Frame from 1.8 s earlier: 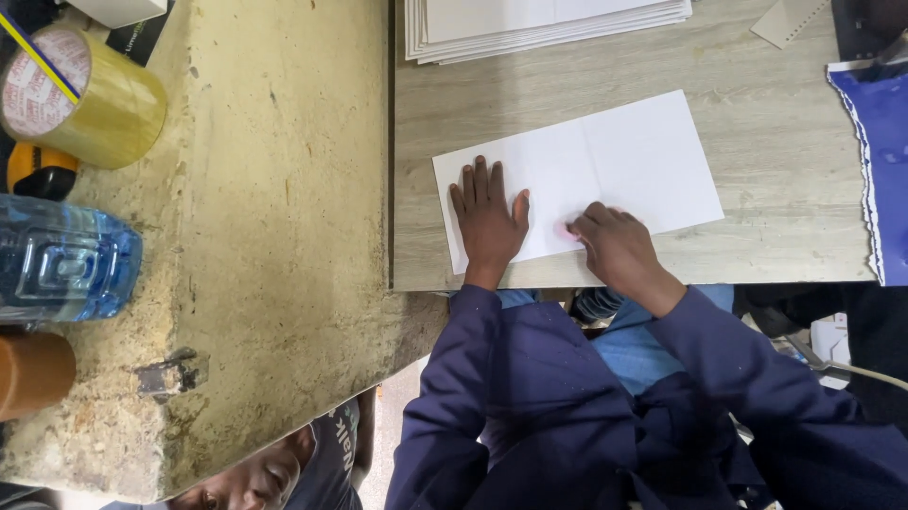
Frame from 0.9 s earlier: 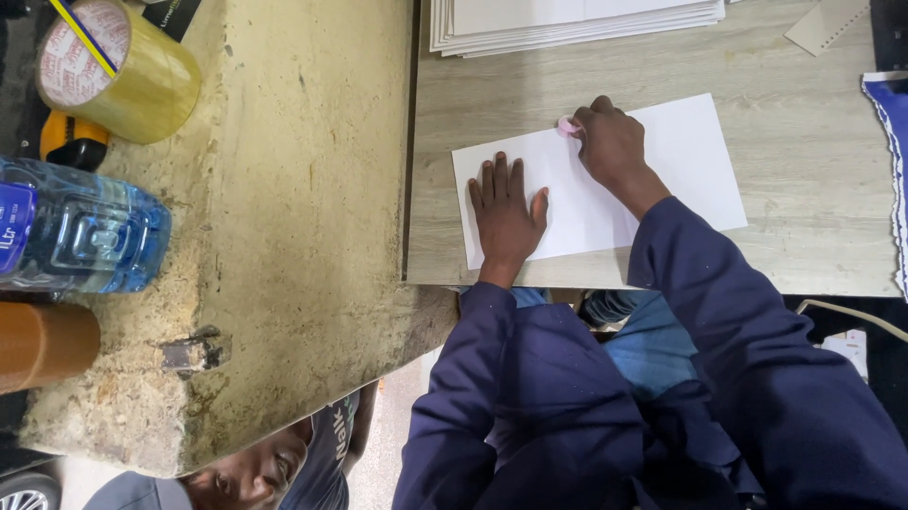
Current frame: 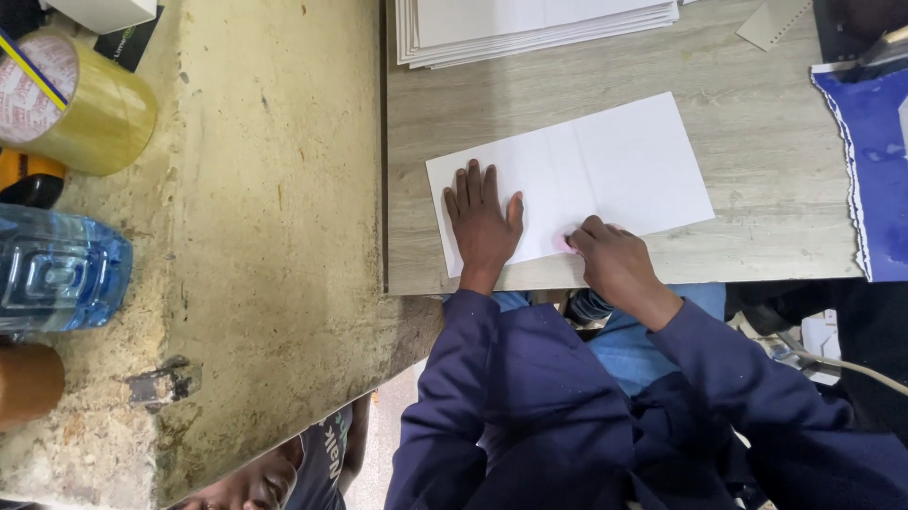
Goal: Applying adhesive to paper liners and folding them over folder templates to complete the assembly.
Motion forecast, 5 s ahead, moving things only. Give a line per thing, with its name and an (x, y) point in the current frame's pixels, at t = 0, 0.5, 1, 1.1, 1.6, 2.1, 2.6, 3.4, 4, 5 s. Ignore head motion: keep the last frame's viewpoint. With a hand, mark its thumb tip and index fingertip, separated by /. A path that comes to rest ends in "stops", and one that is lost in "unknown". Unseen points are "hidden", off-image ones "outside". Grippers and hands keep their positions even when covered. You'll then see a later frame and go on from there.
small pink and white sock: (567, 242) (538, 141) (531, 213) (519, 174) (534, 210) (564, 201) (563, 189) (573, 206) (616, 177) (544, 209)
left hand: (519, 195)/(492, 170) (506, 192)/(491, 169) (504, 195)/(494, 171) (505, 194)/(493, 171) (501, 193)/(474, 169) stops
right hand: (589, 252)/(577, 248) (550, 146)/(545, 149) (547, 221)/(535, 217) (535, 178)/(524, 178) (549, 230)/(538, 218) (574, 207)/(571, 206) (566, 190)/(570, 193) (569, 219)/(573, 220) (615, 186)/(621, 192) (545, 217)/(548, 219)

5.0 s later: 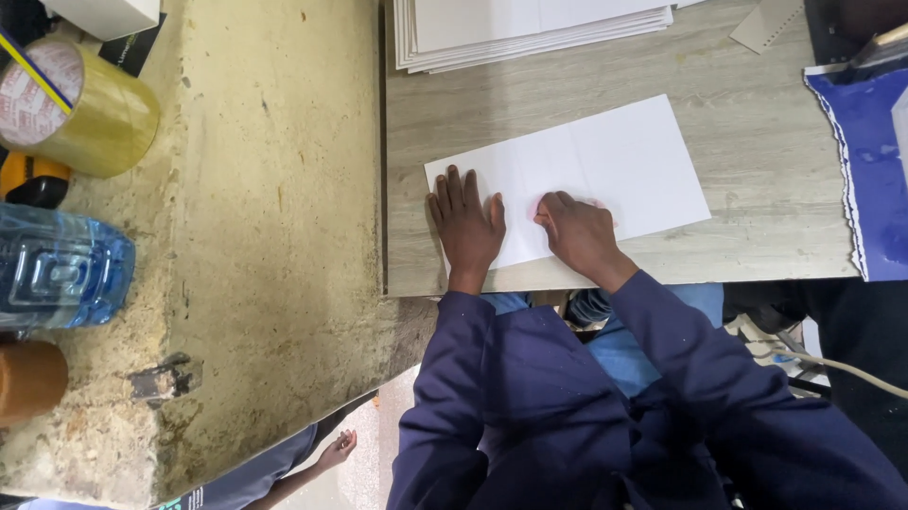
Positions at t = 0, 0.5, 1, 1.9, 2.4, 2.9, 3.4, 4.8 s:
small pink and white sock: (542, 210) (634, 124) (544, 154) (540, 141) (691, 181) (545, 201) (694, 140) (651, 133)
left hand: (499, 196)/(471, 174) (498, 198)/(472, 176) (498, 198)/(471, 175) (499, 198)/(472, 175) (499, 198)/(472, 175) (499, 198)/(473, 174) (499, 199)/(473, 176) (485, 215)/(469, 189)
right hand: (542, 217)/(546, 219) (637, 126)/(647, 131) (545, 158)/(551, 159) (541, 143)/(546, 139) (695, 189)/(701, 197) (544, 203)/(551, 207) (694, 145)/(703, 151) (651, 138)/(666, 140)

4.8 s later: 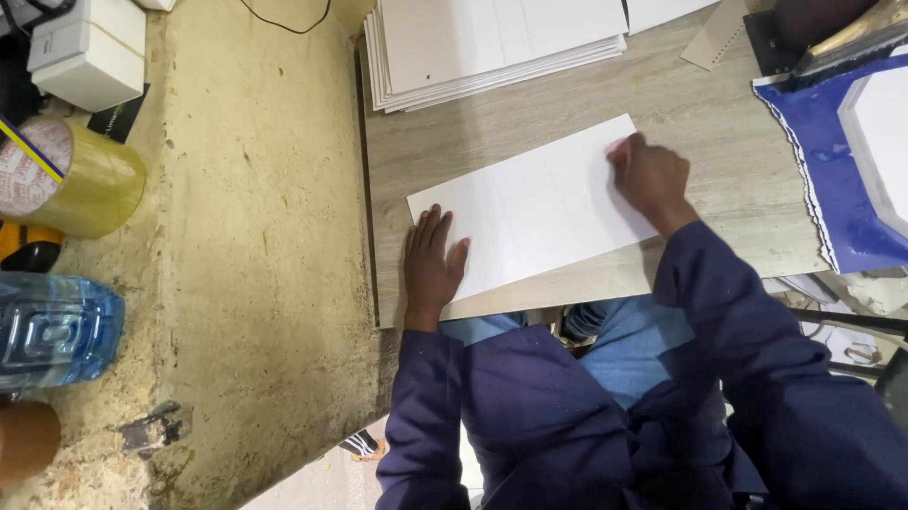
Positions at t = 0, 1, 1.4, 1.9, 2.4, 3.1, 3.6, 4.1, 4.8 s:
small pink and white sock: (617, 150) (588, 141) (455, 277) (507, 193) (513, 266) (481, 269) (642, 168) (714, 171) (714, 171)
left hand: (467, 240)/(450, 216) (450, 239)/(448, 220) (430, 242)/(439, 221) (440, 238)/(430, 214) (448, 236)/(433, 217) (449, 236)/(434, 217) (447, 242)/(438, 220) (429, 240)/(427, 229) (387, 248)/(397, 240)
right hand: (617, 155)/(632, 155) (587, 141)/(597, 137) (454, 283)/(455, 280) (503, 195)/(510, 193) (501, 279)/(505, 276) (473, 276)/(478, 277) (646, 166)/(650, 169) (501, 316)/(504, 245) (497, 321)/(497, 281)

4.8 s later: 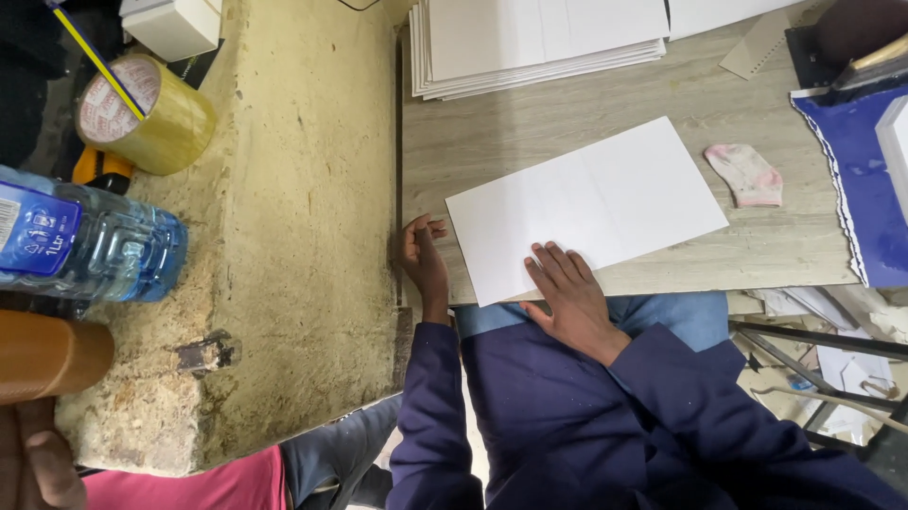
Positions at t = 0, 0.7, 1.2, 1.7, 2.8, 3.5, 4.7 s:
white paper-covered folder board with folded edges: (586, 210) (595, 180) (580, 50) (549, 45) (537, 21) stops
folder board with white liner and clipped-corner flaps: (717, 14) (717, 14) (717, 14) (717, 14) (717, 14) (717, 14) outside
left hand: (419, 224)/(428, 217) (418, 222)/(427, 218) (427, 219)/(438, 214) (435, 216)/(445, 213) stops
right hand: (520, 304)/(524, 263) (573, 247)/(557, 222) (694, 1)/outside (599, 63)/(599, 74) (757, 6)/(725, 36) outside/(712, 30) (729, 3)/outside

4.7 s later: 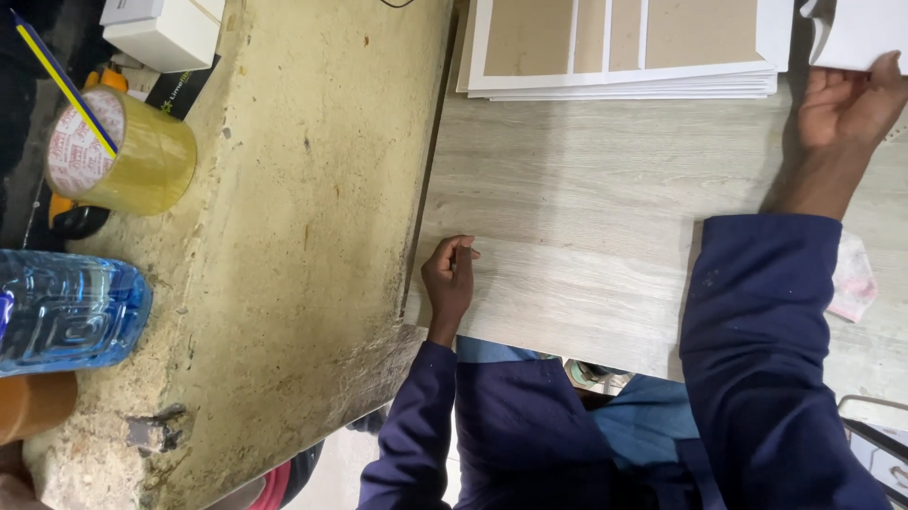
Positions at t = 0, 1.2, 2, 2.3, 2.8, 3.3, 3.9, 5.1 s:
folder board with white liner and clipped-corner flaps: (861, 31) (552, 291) (609, 303) (620, 334) (601, 338) (598, 334) (590, 320) (587, 286)
left hand: (465, 243)/(475, 240) (478, 317)/(484, 291) (531, 347)/(543, 316) (529, 360)/(548, 332) (452, 362)/(458, 306) (459, 260)/(451, 223) (470, 259)/(468, 240) (563, 213)/(564, 207)
right hand: (891, 48)/(876, 29) (609, 325)/(601, 285) (634, 360)/(615, 328) (673, 354)/(678, 322) (821, 341)/(781, 283) (745, 227)/(733, 237) (708, 245)/(703, 236) (578, 241)/(598, 204)

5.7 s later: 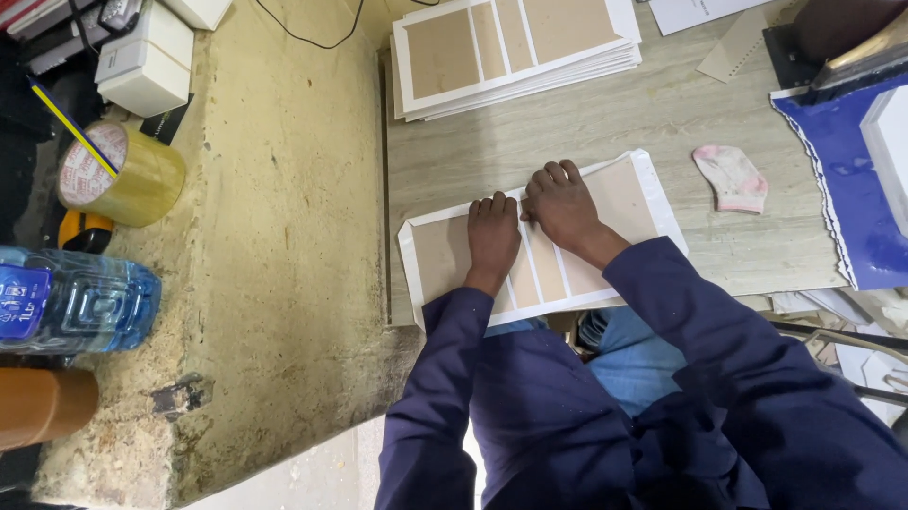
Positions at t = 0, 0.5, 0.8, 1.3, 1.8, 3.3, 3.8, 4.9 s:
small pink and white sock: (731, 178) (731, 178) (731, 178) (731, 178) (731, 178) (731, 178) (731, 178) (567, 172)
left hand: (508, 212)/(509, 216) (522, 209)/(523, 183) (524, 212)/(523, 198) (515, 228)/(525, 207) (495, 221)/(479, 205) (479, 227)/(479, 221) (476, 226)/(464, 205) (460, 224)/(461, 211)
right hand: (524, 213)/(536, 195) (532, 213)/(532, 205) (531, 200)/(538, 175) (538, 207)/(542, 194) (528, 205)/(541, 164) (551, 194)/(589, 169) (598, 187)/(596, 177) (572, 183)/(574, 179)

